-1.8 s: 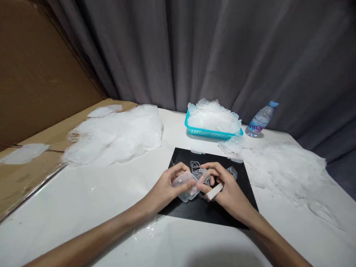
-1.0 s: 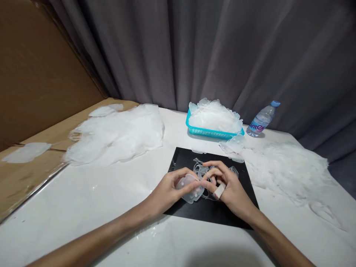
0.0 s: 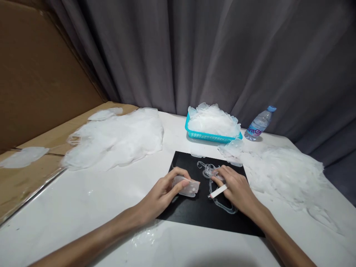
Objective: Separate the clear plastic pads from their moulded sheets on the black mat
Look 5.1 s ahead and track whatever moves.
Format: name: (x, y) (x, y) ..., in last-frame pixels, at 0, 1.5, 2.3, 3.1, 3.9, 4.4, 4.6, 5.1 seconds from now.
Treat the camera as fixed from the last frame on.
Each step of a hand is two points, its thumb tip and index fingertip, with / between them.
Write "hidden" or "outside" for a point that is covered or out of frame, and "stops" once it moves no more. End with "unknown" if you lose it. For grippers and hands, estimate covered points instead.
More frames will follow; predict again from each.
white-handled craft knife: (218, 191) (199, 167) (243, 183) (233, 197) hidden hidden hidden (231, 207)
stack of clear plastic pads: (187, 187) (186, 186) (189, 188) (192, 193) (190, 190) stops
clear plastic pad: hidden hidden (210, 174) (197, 195) hidden hidden hidden hidden
left hand: (188, 181)/(189, 182) (186, 172)/(187, 174) (174, 160)/(193, 170) (184, 171)/(199, 171) (195, 184)/(192, 189) (195, 186)/(193, 186) (193, 181)/(193, 186) (189, 171)/(196, 180)
right hand: (213, 176)/(213, 177) (202, 154)/(199, 156) (219, 173)/(221, 173) (208, 187)/(207, 185) unknown

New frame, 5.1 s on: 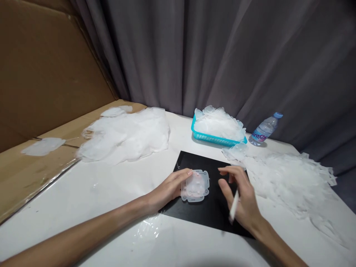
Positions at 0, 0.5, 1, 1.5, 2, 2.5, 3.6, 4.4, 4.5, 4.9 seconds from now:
white-handled craft knife: (234, 206) (216, 209) (235, 171) (237, 161) (243, 158) (240, 161) (232, 182) (237, 175) stops
stack of clear plastic pads: (195, 185) (195, 193) (195, 188) (201, 169) (202, 169) (202, 169) (207, 164) (205, 160) stops
clear plastic pad: hidden hidden hidden hidden hidden hidden (214, 181) (222, 175) stops
left hand: (195, 170)/(201, 178) (203, 186)/(202, 189) (202, 183)/(196, 184) (205, 160)/(202, 162) (205, 159)/(205, 163) (203, 157)/(206, 163) (212, 163)/(210, 160) (208, 151)/(209, 150) (205, 146)/(209, 148) (196, 141)/(209, 149)
right hand: (223, 182)/(221, 174) (208, 187)/(200, 184) (233, 163)/(234, 154) (240, 154)/(235, 151) (247, 150)/(243, 146) (236, 154)/(233, 156) (221, 171)/(221, 163) (227, 169)/(227, 171) (228, 169)/(227, 171) (230, 169)/(225, 171)

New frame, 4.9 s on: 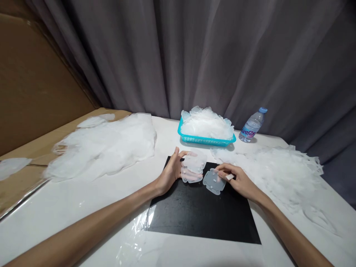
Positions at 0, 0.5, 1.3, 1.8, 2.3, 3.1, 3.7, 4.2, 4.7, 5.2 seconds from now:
white-handled craft knife: (229, 177) (227, 179) (223, 180) (229, 183) (230, 181) (241, 170) (223, 192) (225, 184) (230, 172) (230, 170)
clear plastic pad: (214, 181) (212, 182) (211, 182) (204, 179) (202, 175) (199, 171) (181, 161) (188, 167) hidden hidden
clear plastic pad: hidden hidden hidden hidden hidden hidden (206, 189) (209, 189) (205, 179) hidden
left hand: (179, 147)/(196, 153) (196, 163)/(197, 158) (192, 126)/(191, 123) (202, 177)/(203, 178) (200, 173)/(200, 170) (198, 169)/(196, 168) (185, 156)/(181, 158) (194, 162)/(187, 159) (203, 176)/(202, 179) (199, 170)/(197, 168)
right hand: (220, 172)/(215, 175) (217, 174)/(212, 174) (213, 173)/(213, 176) (212, 175)/(211, 178) (215, 171)/(212, 178) (241, 157)/(238, 153) (209, 191)/(205, 184) (213, 178)/(213, 180) (225, 160)/(222, 157) (229, 161)/(228, 162)

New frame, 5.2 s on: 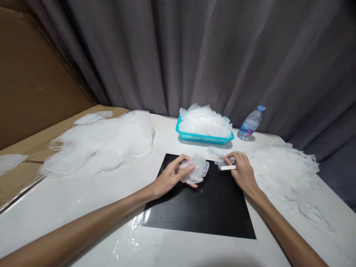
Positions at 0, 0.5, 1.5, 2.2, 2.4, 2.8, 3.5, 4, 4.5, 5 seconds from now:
white-handled craft knife: (228, 168) (240, 179) (228, 169) (241, 169) (248, 170) (225, 181) (220, 172) (240, 166) (227, 179) (222, 175)
stack of clear plastic pads: (195, 169) (192, 168) (193, 171) (194, 172) (194, 173) (195, 176) stops
clear plastic pad: hidden hidden (225, 160) (231, 165) (221, 171) hidden hidden hidden hidden hidden
clear plastic pad: hidden hidden hidden hidden hidden hidden (215, 156) (232, 151) (202, 170) hidden
left hand: (196, 167)/(194, 166) (193, 166)/(195, 156) (198, 178)/(195, 165) (187, 155)/(197, 164) (187, 156)/(197, 164) (199, 176)/(198, 169) (197, 168)/(196, 167) (189, 156)/(198, 166) (184, 152)/(200, 167) (199, 177)/(199, 168)
right hand: (226, 159)/(226, 160) (231, 158)/(232, 158) (224, 160)/(227, 157) (233, 154)/(233, 161) (225, 161)/(225, 167) (206, 173)/(206, 173) (220, 162)/(215, 157) (239, 152)/(240, 152) (212, 165)/(213, 164) (219, 163)/(217, 156)

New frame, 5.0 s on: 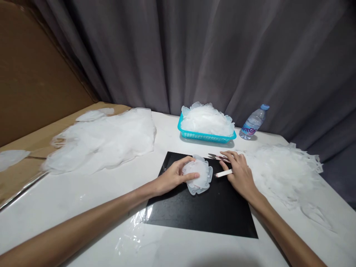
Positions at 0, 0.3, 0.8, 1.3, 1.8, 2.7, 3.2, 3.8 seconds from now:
white-handled craft knife: (224, 174) (229, 167) (230, 166) (231, 167) (220, 179) (232, 175) (229, 176) (221, 176)
stack of clear plastic pads: (197, 175) (197, 175) (197, 175) (197, 174) (196, 173) (193, 166) (193, 168) (195, 169)
red-handled thread snips: (219, 157) (223, 155) stops
left hand: (201, 175)/(201, 166) (201, 175)/(200, 166) (201, 173)/(199, 164) (201, 174)/(197, 163) (199, 164)/(198, 164) (192, 156)/(192, 156) (193, 157)/(194, 159) (199, 166)/(195, 161)
right hand: (221, 161)/(219, 155) (228, 158)/(227, 157) (230, 157)/(230, 158) (229, 156)/(229, 154) (208, 171)/(209, 170) (217, 165)/(217, 167) (217, 165)/(216, 166) (220, 159)/(215, 164)

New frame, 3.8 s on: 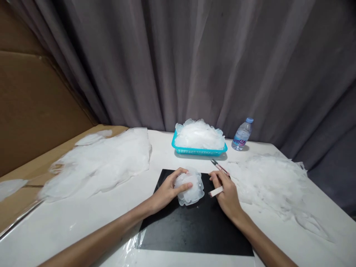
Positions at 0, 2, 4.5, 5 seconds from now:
white-handled craft knife: (216, 191) (210, 196) hidden hidden
translucent moulded plastic sheets: (100, 163) (69, 159) (32, 83) (67, 126)
left hand: (193, 183)/(190, 177) (79, 123)/(84, 133) outside unknown
right hand: (213, 174)/(209, 178) (206, 181)/(206, 184) (217, 192)/(210, 179) (217, 192)/(212, 185)

